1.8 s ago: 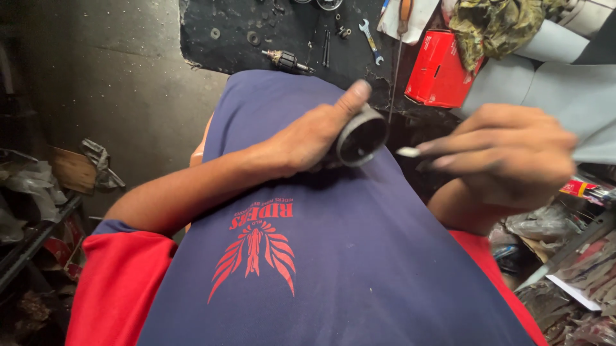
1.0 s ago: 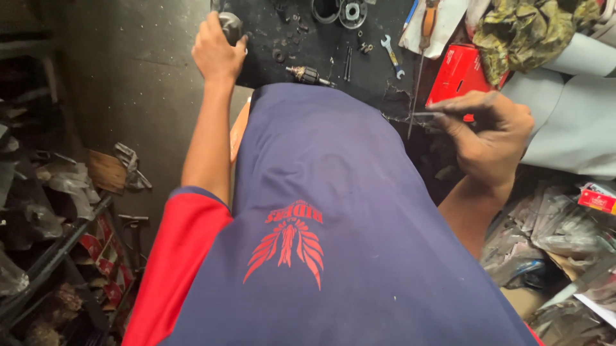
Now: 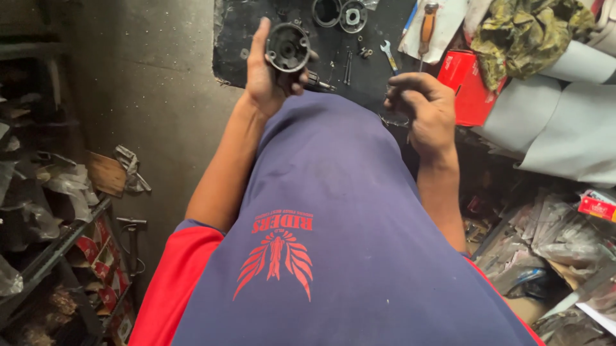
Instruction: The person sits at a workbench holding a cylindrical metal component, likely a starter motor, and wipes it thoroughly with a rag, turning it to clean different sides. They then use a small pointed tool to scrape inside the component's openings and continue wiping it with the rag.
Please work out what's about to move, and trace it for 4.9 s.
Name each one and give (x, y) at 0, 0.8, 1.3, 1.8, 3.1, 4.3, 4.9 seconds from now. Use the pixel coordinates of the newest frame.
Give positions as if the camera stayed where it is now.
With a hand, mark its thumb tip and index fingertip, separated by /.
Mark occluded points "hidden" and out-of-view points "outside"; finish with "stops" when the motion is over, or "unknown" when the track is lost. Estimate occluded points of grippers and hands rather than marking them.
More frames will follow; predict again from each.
cylindrical metal motor end housing: (287, 48) (254, 15) (253, 4) (264, 12) stops
small thin spanner: (396, 112) (378, 106) (359, 85) (352, 82) stops
dirty yellow-green rag: (525, 35) (525, 35) (525, 35) (525, 35) outside (441, 104) (391, 63)
black ring-shaped brush holder: hidden (293, 4) (293, 4) hidden (435, 63) hidden hidden
left hand: (261, 22)/(304, 47) outside/(250, 25) outside outside (441, 99)/(449, 50) (430, 95)/(470, 54) (385, 31)/(410, 6)
right hand: (408, 92)/(398, 82) (376, 104)/(380, 95) (360, 80)/(365, 74) (410, 74)/(413, 72) (560, 129)/(553, 108) (420, 70)/(398, 46) (410, 35)/(379, 19)

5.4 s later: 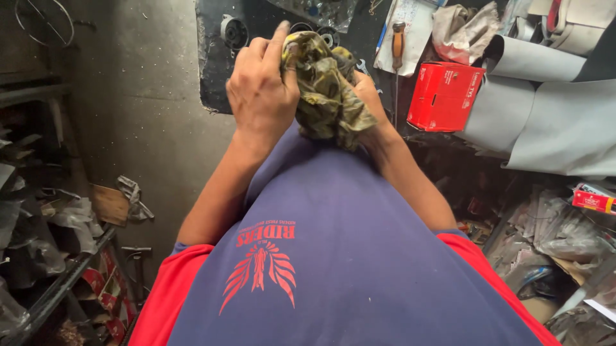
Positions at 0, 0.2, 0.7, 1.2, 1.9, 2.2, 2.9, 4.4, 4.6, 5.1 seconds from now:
dirty yellow-green rag: (324, 88) (327, 99) (359, 77) (406, 102) (360, 139) (381, 99) (379, 115) (373, 178) (375, 158) (367, 149)
black ring-shaped brush holder: hidden hidden (325, 82) (336, 98) (337, 121) (338, 134) (335, 159) (342, 144) (346, 139) (324, 119)
left hand: (295, 48)/(288, 22) (318, 28)/(315, 12) (335, 96)/(321, 53) (338, 122)/(321, 59) (349, 142)/(329, 79) (341, 157)/(331, 90) (339, 177)/(328, 121) (327, 168)/(351, 123) (332, 163)/(358, 119) (306, 105)/(338, 115)
right hand: (329, 72)/(317, 66) (325, 80)/(316, 74) (353, 70)/(333, 60) (425, 72)/(393, 65) (354, 111)/(344, 116) (396, 85)/(385, 92) (369, 163)/(352, 144) (365, 190)/(359, 172) (374, 160)/(375, 147) (376, 146)/(380, 141)

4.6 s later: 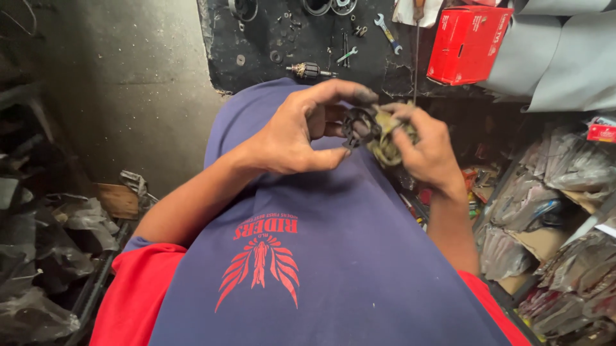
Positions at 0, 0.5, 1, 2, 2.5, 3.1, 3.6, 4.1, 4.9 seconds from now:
dirty yellow-green rag: (391, 136) (384, 132) (356, 49) (350, 46) (345, 56) (358, 56) (340, 53) (348, 72) (341, 64)
black ring-shaped brush holder: (359, 126) (332, 103) (315, 107) (310, 113) (302, 106) (308, 118) (310, 119) (313, 119) (309, 113)
left hand: (346, 154)/(371, 101) (311, 91)/(347, 97) (291, 38)/(329, 88) (276, 47)/(331, 93) (266, 42)/(312, 98) (279, 46)/(311, 111) (289, 46)/(311, 112) (288, 54)/(334, 103) (289, 50)/(349, 85)
right hand: (390, 137)/(389, 123) (393, 126)/(396, 119) (316, 92)/(313, 78) (318, 98)/(299, 84) (312, 106)/(300, 96) (328, 108)/(315, 98) (326, 110)/(313, 100) (323, 109)/(321, 101) (309, 115)/(305, 106)

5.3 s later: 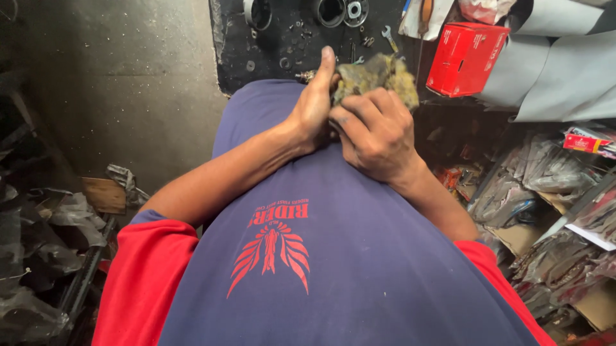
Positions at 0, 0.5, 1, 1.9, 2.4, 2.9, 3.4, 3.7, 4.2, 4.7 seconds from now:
dirty yellow-green rag: (377, 79) (379, 78) (416, 86) (384, 64) (372, 105) (378, 81) (384, 89) (383, 90) (388, 116) (396, 120)
black ring-shaped brush holder: (334, 113) (332, 98) (334, 105) (345, 116) (346, 121) (343, 119) (342, 129) (342, 128) (336, 118) (346, 134)
left hand: (321, 46)/(364, 79) (315, 51)/(357, 74) (312, 44)/(345, 99) (352, 75)/(365, 97) (348, 74)/(364, 102) (334, 58)/(358, 111) (345, 66)/(341, 111) (342, 66)/(337, 109) (321, 48)/(354, 111) (335, 53)/(368, 123)
right hand: (340, 122)/(335, 112) (339, 115)/(337, 105) (414, 84)/(423, 80) (354, 106)/(361, 98) (366, 117)/(375, 112) (351, 113)/(358, 104) (351, 115)/(357, 107) (350, 114)/(357, 108) (395, 113)/(404, 112) (410, 135)/(420, 128)

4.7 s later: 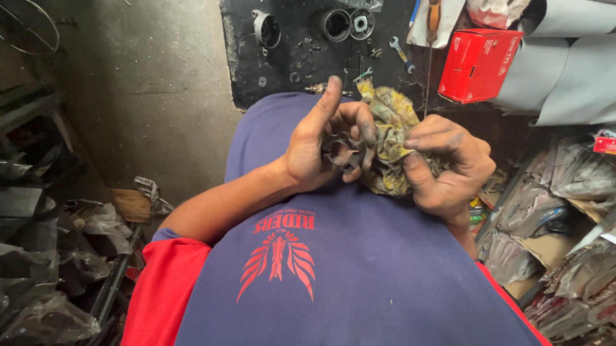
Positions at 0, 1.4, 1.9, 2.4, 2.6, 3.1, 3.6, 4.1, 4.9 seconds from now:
dirty yellow-green rag: (391, 136) (377, 135) (381, 129) (351, 134) (355, 121) (362, 126) (378, 114) (399, 127) (407, 136)
black ring-shaped brush holder: (343, 152) (331, 165) (328, 158) (333, 152) (333, 151) (326, 149) (336, 141) (364, 137) (385, 134)
left hand: (327, 78)/(364, 140) (347, 134)/(333, 143) (339, 127)/(333, 138) (342, 122)/(337, 129) (338, 116)/(331, 126) (331, 122)/(319, 127) (336, 117)/(327, 120) (366, 118)/(356, 121) (387, 113)/(376, 118)
right hand: (405, 150)/(415, 143) (347, 169)/(352, 161) (344, 170)/(343, 165) (348, 146)/(350, 144) (345, 141)/(349, 138) (339, 150)/(340, 148) (352, 147)/(352, 141) (388, 144)/(395, 142) (405, 135)/(408, 132)

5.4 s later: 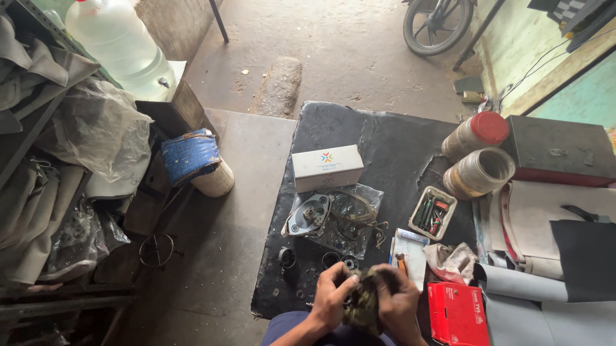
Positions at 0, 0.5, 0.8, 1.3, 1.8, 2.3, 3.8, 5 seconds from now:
dirty yellow-green rag: (364, 300) (352, 300) (353, 309) (354, 315) (347, 303) (346, 298) (366, 261) (360, 304)
black ring-shaped brush holder: (341, 298) (341, 295) (338, 300) (344, 301) (336, 280) (336, 272) (331, 253) (342, 271)
left hand: (355, 277)/(347, 286) (342, 277)/(337, 274) (341, 283)/(335, 279) (350, 291)/(345, 262) (339, 275)/(342, 254) (327, 260)/(337, 255) (321, 238)/(321, 230) (309, 240)/(331, 246)
right hand: (370, 279)/(368, 276) (357, 292)/(354, 285) (352, 291)/(344, 284) (353, 307)/(354, 297) (362, 274)/(349, 272) (345, 286)/(349, 279) (341, 278)/(345, 264) (358, 298)/(356, 289)

